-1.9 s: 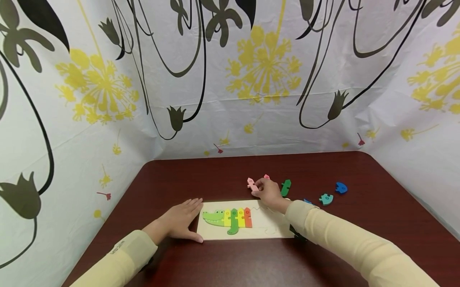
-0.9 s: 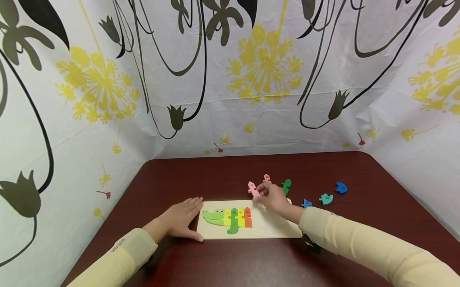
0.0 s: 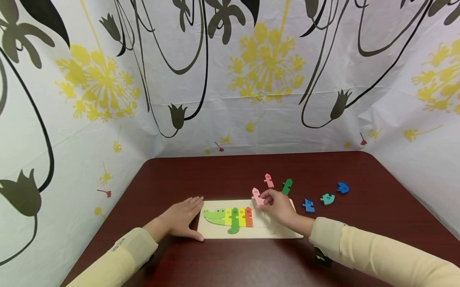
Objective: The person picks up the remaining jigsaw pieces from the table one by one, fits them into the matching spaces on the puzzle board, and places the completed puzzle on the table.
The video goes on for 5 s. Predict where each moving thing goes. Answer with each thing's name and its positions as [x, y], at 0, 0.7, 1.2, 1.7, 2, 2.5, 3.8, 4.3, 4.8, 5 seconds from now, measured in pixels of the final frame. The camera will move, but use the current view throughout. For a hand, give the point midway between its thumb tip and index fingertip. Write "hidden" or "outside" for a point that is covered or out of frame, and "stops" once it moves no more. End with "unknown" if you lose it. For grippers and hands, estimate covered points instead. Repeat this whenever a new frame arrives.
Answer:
light pink puzzle piece: [257, 197] [258, 207] [257, 213] [257, 214] stops
right hand: [264, 204] [263, 214] [262, 221] [262, 222] [261, 222] [260, 223] [260, 224] [260, 224] [262, 221] [263, 215]

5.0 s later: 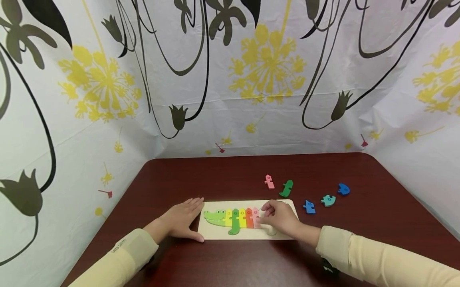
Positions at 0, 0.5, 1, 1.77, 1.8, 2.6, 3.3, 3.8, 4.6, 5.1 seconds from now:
right hand: [264, 216] [267, 201] [272, 189] [273, 183] stops

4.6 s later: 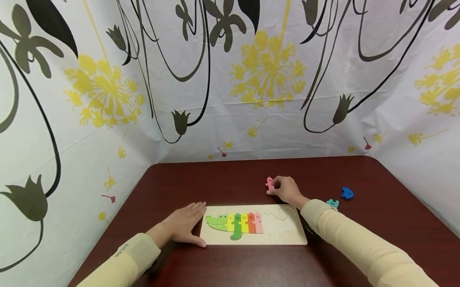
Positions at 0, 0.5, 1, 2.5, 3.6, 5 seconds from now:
darker pink puzzle piece: [270, 184] [270, 182] [269, 182] [267, 196] [268, 208] [265, 219]
right hand: [275, 188] [273, 187] [273, 187] [272, 202] [273, 216] [269, 226]

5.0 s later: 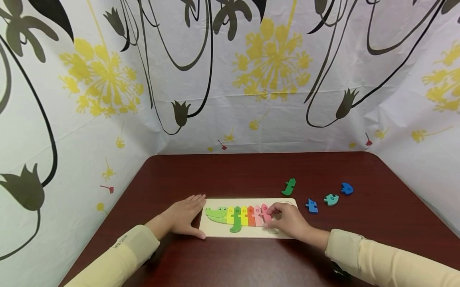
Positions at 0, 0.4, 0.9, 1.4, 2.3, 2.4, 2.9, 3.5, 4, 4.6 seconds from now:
right hand: [269, 221] [269, 221] [268, 222] [268, 223] [268, 223] [268, 223] [268, 219] [275, 205] [287, 192] [292, 191]

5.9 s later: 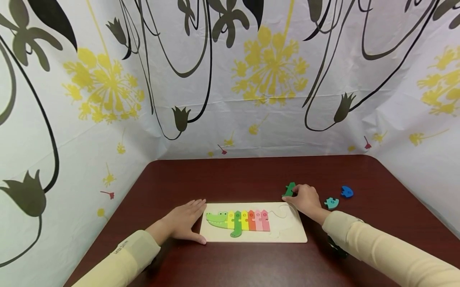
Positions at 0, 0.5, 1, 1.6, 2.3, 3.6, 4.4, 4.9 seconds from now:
dark green puzzle piece: [290, 190] [290, 190] [288, 191] [286, 189] [283, 189] [279, 200] [276, 214] [275, 219]
right hand: [292, 198] [294, 199] [293, 199] [289, 195] [287, 194] [284, 208] [281, 222] [279, 227]

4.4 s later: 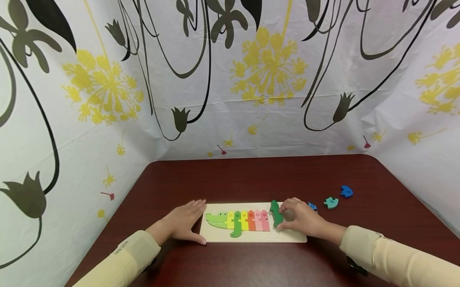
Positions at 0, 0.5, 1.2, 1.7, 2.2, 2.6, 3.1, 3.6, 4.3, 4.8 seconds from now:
dark green puzzle piece: [276, 214] [274, 219] [274, 222] stops
right hand: [281, 222] [279, 227] [278, 231] [278, 233] [278, 234] [277, 234] [277, 233] [277, 233] [283, 222] [293, 214]

